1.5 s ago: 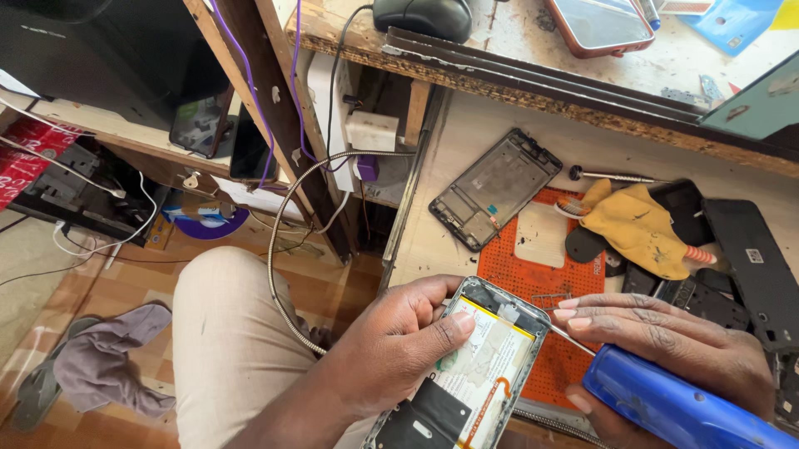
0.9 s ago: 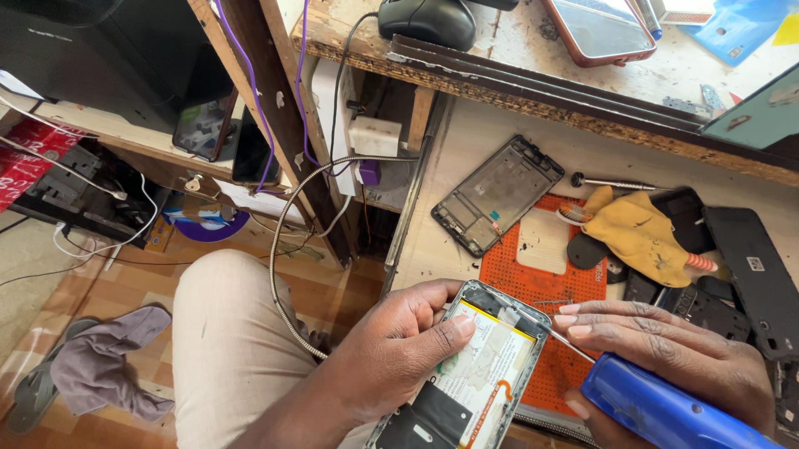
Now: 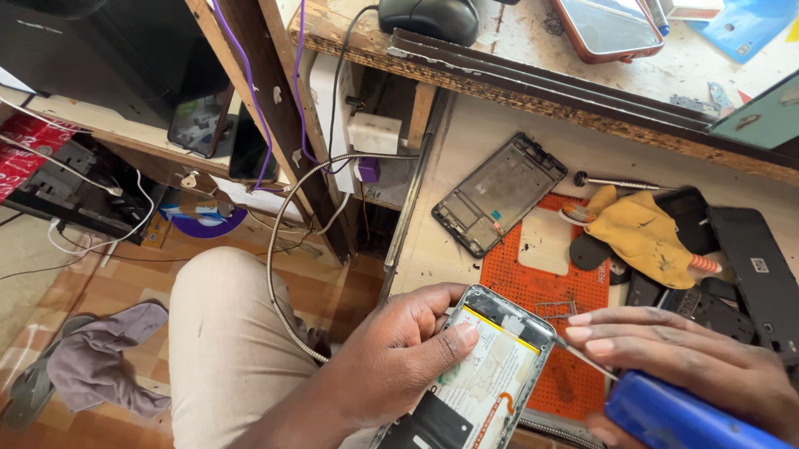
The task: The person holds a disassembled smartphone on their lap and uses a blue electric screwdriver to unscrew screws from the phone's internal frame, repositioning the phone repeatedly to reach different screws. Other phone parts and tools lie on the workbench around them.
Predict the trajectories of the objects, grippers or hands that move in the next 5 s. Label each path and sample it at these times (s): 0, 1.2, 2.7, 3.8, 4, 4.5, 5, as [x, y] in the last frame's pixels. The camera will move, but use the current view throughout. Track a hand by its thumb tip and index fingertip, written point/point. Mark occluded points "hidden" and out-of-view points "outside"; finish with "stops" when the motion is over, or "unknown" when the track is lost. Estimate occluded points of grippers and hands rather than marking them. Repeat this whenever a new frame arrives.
blue electric screwdriver: [694, 420] [691, 416] [699, 418] [732, 406] [739, 404] [705, 411] [703, 412]
left hand: [472, 331]/[499, 316] [472, 335]/[505, 317] [465, 335]/[479, 296] [464, 326]/[470, 334] [474, 314]/[467, 332] [466, 330]/[472, 274] [467, 334]/[475, 279]
right hand: [590, 426]/[586, 342] [591, 416]/[586, 344] [604, 445]/[587, 350] [680, 378]/[682, 321] [632, 406]/[635, 334] [599, 409]/[596, 340] [603, 414]/[594, 340]

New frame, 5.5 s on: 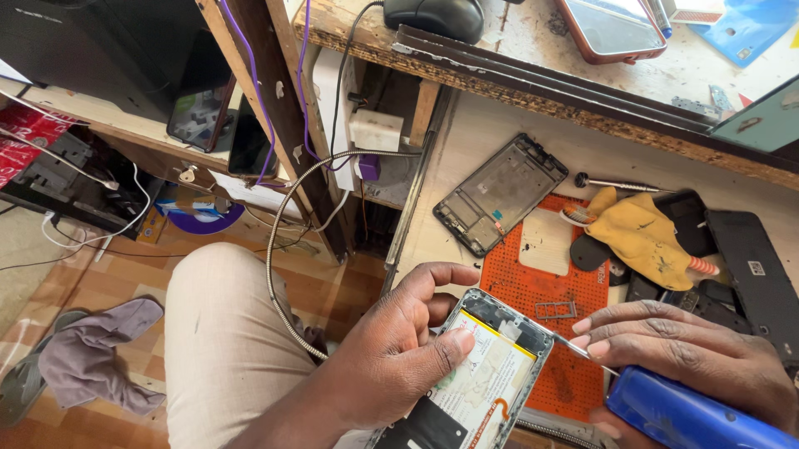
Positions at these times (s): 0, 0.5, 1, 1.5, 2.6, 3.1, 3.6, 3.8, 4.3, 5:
opened smartphone with exposed white battery: [461, 390] [459, 390] [462, 394] [464, 404] [461, 437] stops
blue electric screwdriver: [697, 415] [692, 417] [687, 420] [684, 423] [714, 343] [707, 378] [704, 377] [703, 373] [701, 369] [696, 373]
left hand: [468, 339]/[477, 283] [468, 336]/[478, 281] [470, 344]/[480, 286] [472, 358]/[488, 292] [479, 430]/[513, 306] stops
right hand: [593, 421]/[589, 342] [595, 423]/[587, 345] [590, 430]/[583, 352] [592, 432]/[581, 355] [651, 380]/[605, 332] [633, 420]/[597, 353] [629, 413]/[592, 354] [627, 407]/[594, 350] [628, 409]/[591, 352] [622, 415]/[584, 358]

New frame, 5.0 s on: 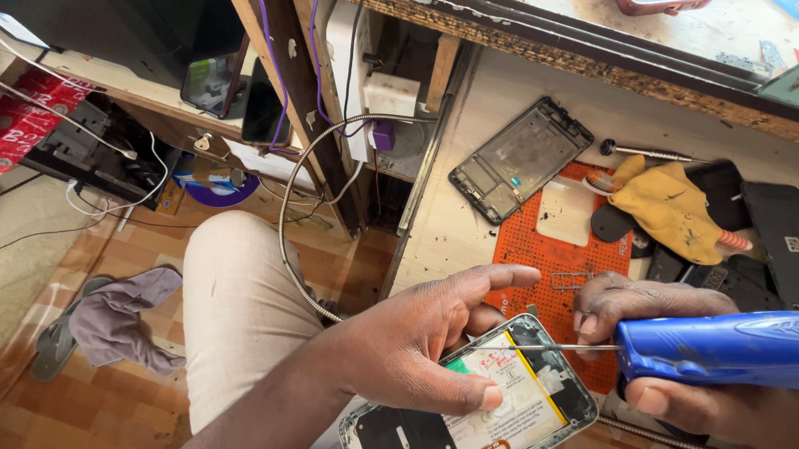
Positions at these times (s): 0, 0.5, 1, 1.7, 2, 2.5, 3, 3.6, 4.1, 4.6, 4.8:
blue electric screwdriver: [718, 349] [715, 349] [715, 357] [715, 360] [716, 360] [714, 356] [705, 328] [698, 326] [696, 324] [693, 334] [694, 333]
left hand: [492, 394]/[531, 280] [490, 394]/[533, 277] [489, 389]/[530, 275] [487, 386]/[527, 271] [491, 387]/[529, 271] [488, 390]/[528, 273] [491, 410]/[536, 282] [489, 418]/[537, 291] stops
right hand: [636, 388]/[599, 332] [627, 388]/[595, 328] [618, 398]/[593, 332] [621, 404]/[591, 333] [625, 402]/[592, 333] [628, 396]/[594, 335] [640, 374]/[594, 324] [640, 381]/[588, 332] [632, 370]/[582, 326] [628, 386]/[579, 334] [630, 385]/[581, 333]

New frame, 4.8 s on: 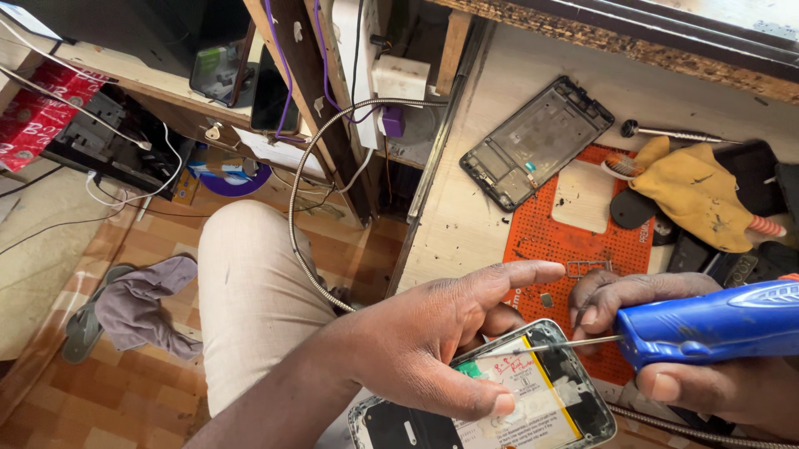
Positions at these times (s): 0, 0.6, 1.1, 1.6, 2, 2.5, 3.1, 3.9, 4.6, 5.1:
opened smartphone with exposed white battery: [483, 407] [489, 391] [490, 384] [490, 382] [491, 382] [490, 380] [491, 391] [485, 349] [483, 330] [532, 347]
blue electric screwdriver: [718, 324] [713, 323] [710, 329] [711, 329] [709, 332] [708, 333] [719, 304] [747, 375] [793, 275] [748, 324]
left hand: [504, 408]/[548, 275] [502, 397]/[543, 265] [513, 394]/[546, 260] [504, 385]/[544, 257] [507, 390]/[542, 261] [514, 388]/[543, 254] [507, 402]/[546, 263] [497, 306]/[504, 309] [500, 285]/[493, 270] [531, 278]/[534, 222]
right hand: [648, 377]/[597, 323] [638, 371]/[597, 313] [633, 370]/[593, 313] [630, 368]/[590, 312] [623, 375]/[587, 317] [626, 373]/[585, 314] [661, 348]/[607, 295] [638, 395]/[624, 310] [716, 296]/[727, 229] [614, 294]/[623, 245]

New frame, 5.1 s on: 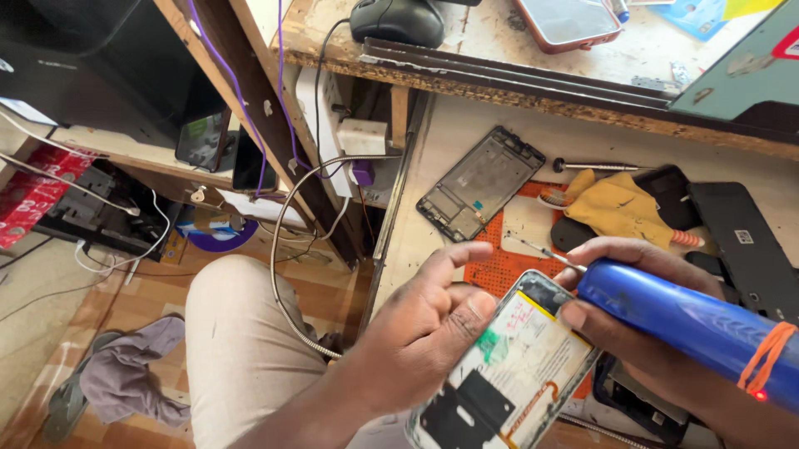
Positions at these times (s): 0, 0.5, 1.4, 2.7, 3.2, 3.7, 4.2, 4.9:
opened smartphone with exposed white battery: [506, 370] [513, 352] [446, 323] stops
blue electric screwdriver: [693, 327] [704, 316] [658, 392] [599, 415] [587, 416] [572, 416] stops
left hand: [491, 304]/[494, 252] [468, 323]/[475, 292] [414, 287]/[416, 258] [417, 289]/[421, 258] [414, 288]/[416, 259] stops
right hand: [576, 311]/[578, 266] [587, 293]/[599, 245] [585, 374]/[610, 297] [596, 407]/[559, 355] [583, 409]/[551, 355] [569, 410]/[538, 352] [569, 414]/[537, 354] [576, 409]/[541, 352]

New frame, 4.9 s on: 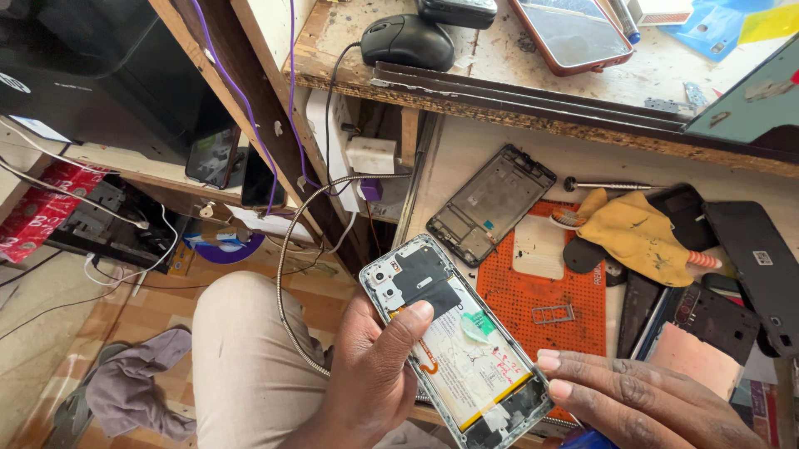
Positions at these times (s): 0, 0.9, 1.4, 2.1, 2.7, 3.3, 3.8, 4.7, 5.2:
opened smartphone with exposed white battery: [456, 343] [452, 342] [450, 341] [483, 370] [472, 358] [458, 341] [459, 343] [462, 344] [465, 347]
blue electric screwdriver: [587, 442] [577, 436] [590, 430] [690, 421] [668, 433] [605, 435] [598, 437] [589, 437] [587, 438]
left hand: [420, 312]/[426, 279] [418, 311]/[422, 277] [414, 309]/[417, 276] [467, 355]/[479, 336] [452, 340]/[464, 335] [449, 317]/[441, 313] [454, 321]/[442, 313] stops
right hand: [591, 436]/[553, 375] [574, 428]/[547, 373] [585, 429]/[556, 364] [585, 444]/[567, 361] [634, 434]/[592, 380] [579, 448]/[559, 372] outside/[558, 378] [566, 446]/[546, 369] [574, 443]/[546, 369]

